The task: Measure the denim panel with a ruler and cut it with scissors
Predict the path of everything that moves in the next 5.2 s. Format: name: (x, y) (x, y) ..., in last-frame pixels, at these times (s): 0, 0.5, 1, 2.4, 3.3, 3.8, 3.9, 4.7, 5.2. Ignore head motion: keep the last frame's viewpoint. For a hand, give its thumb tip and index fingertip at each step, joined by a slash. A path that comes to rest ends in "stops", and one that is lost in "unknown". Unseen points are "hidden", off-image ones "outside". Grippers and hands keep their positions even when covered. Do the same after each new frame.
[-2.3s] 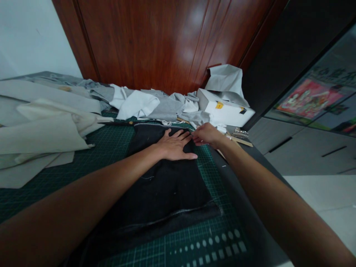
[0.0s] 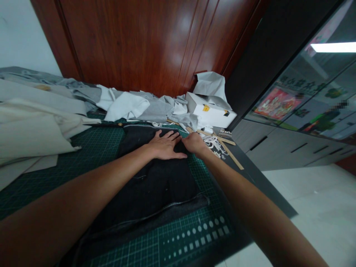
left hand: (188, 156)/(184, 137) (183, 148)/(182, 138) (182, 148)/(182, 139) (186, 154)/(183, 141) (186, 155)/(183, 140) (188, 156)/(184, 141) (190, 158)/(184, 140) (190, 162)/(184, 140) (191, 162)/(185, 141)

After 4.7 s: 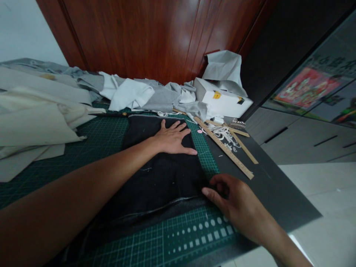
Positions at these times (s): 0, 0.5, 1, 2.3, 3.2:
dark denim panel: (156, 174) (155, 177) (156, 182) stops
right hand: (202, 188)/(207, 187) (211, 193)/(212, 183) (222, 218)/(224, 222) (225, 190)/(224, 180) (229, 132)/(229, 129)

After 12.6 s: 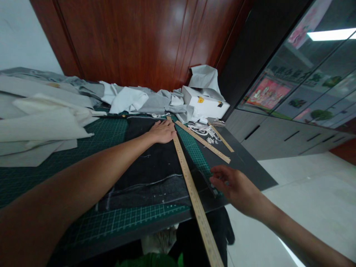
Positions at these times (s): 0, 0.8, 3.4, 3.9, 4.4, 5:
long wooden ruler: (189, 182) (178, 159) (178, 166) (182, 174) (184, 178) (177, 160)
right hand: (210, 180)/(208, 178) (200, 213)/(185, 199) unknown

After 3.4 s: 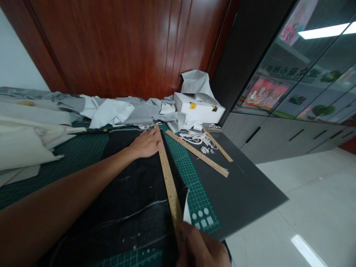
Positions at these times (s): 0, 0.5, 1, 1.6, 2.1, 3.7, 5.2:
long wooden ruler: (170, 184) (175, 193) (177, 198) (169, 175) hidden hidden (178, 209)

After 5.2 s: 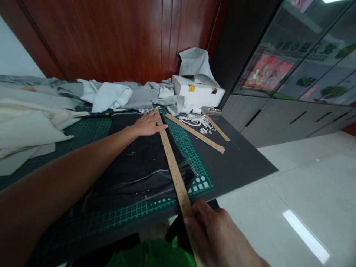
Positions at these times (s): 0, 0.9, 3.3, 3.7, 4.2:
long wooden ruler: (177, 178) (175, 175) (173, 166) (172, 161) (172, 161)
right hand: (188, 220)/(192, 226) (171, 229)/(185, 220) unknown

